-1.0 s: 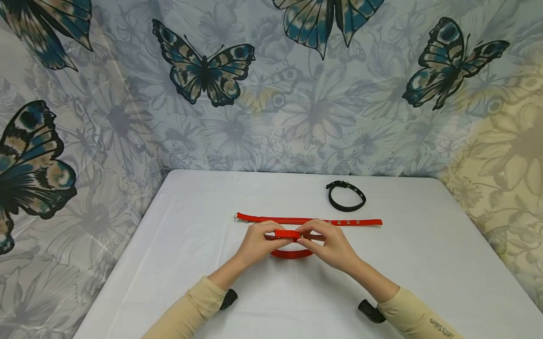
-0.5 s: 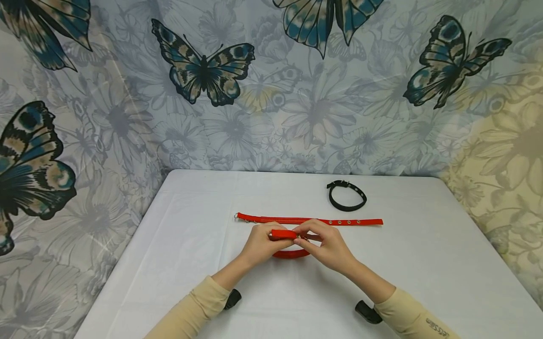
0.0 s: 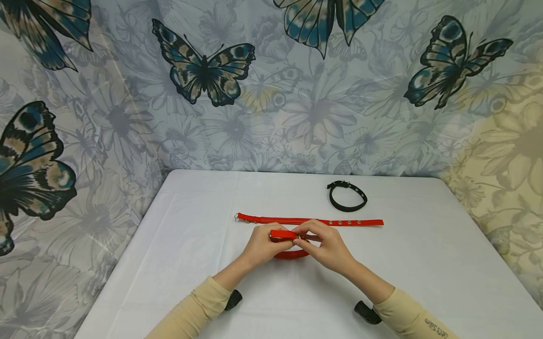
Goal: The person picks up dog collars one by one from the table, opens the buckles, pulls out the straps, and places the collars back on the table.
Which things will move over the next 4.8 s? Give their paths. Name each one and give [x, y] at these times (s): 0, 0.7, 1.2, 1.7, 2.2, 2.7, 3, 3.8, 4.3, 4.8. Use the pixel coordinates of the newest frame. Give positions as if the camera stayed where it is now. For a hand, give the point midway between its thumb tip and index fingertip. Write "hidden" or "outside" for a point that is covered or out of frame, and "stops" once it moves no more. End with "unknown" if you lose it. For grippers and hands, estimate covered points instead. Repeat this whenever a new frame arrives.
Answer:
left hand: [302, 241] [300, 240] [295, 239] [291, 237] [290, 239] stops

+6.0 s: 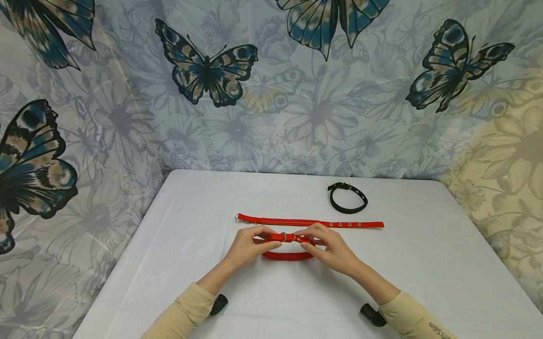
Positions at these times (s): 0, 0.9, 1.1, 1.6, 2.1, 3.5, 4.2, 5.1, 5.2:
right hand: [306, 242] [303, 242] [304, 242] [305, 241] [298, 243] [305, 242] [313, 241] [316, 241] [318, 240]

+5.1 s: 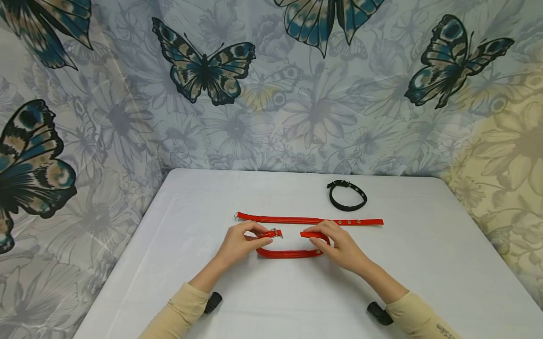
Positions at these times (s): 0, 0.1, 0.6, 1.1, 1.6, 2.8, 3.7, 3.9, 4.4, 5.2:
red dog collar: [291, 253] [291, 253] [293, 254] [298, 253] [304, 249] [309, 244] [308, 244] [308, 244] [308, 243] [313, 246]
left hand: [278, 237] [277, 237] [273, 238] [266, 233] [266, 224] [258, 238] [250, 239] [249, 242] [250, 247] [290, 245]
right hand: [315, 239] [317, 238] [328, 237] [345, 229] [363, 224] [377, 233] [377, 247] [378, 248] [379, 248] [373, 240]

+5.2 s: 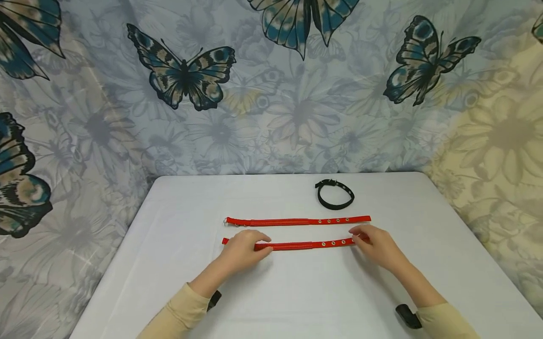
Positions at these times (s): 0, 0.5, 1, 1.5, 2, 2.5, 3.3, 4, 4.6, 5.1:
black dog collar: [335, 194] [335, 194] [335, 195] [337, 195] [336, 197] [330, 197] [314, 195] [296, 203] [291, 216] [286, 229]
left hand: [279, 247] [316, 216] [329, 202] [330, 199] [329, 199] [322, 199] [308, 204] [289, 217] [282, 229] [280, 245]
right hand: [360, 237] [355, 215] [363, 201] [365, 197] [363, 197] [355, 196] [339, 199] [320, 210] [311, 228] [305, 241]

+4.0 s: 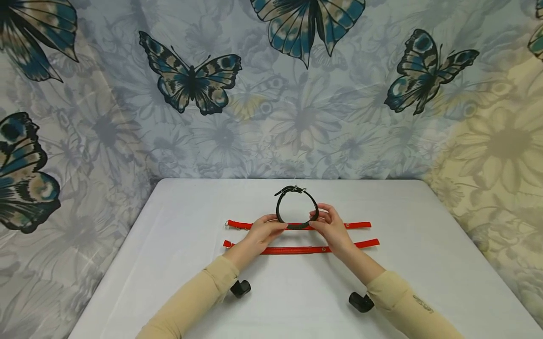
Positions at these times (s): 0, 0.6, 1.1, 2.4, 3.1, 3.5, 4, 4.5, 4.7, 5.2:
black dog collar: [297, 207] [292, 220] [287, 232] [282, 255] stops
left hand: [291, 220] [284, 232] [281, 248] [273, 266] [272, 263] stops
right hand: [321, 214] [312, 231] [306, 244] [306, 267] [306, 268] [306, 262] stops

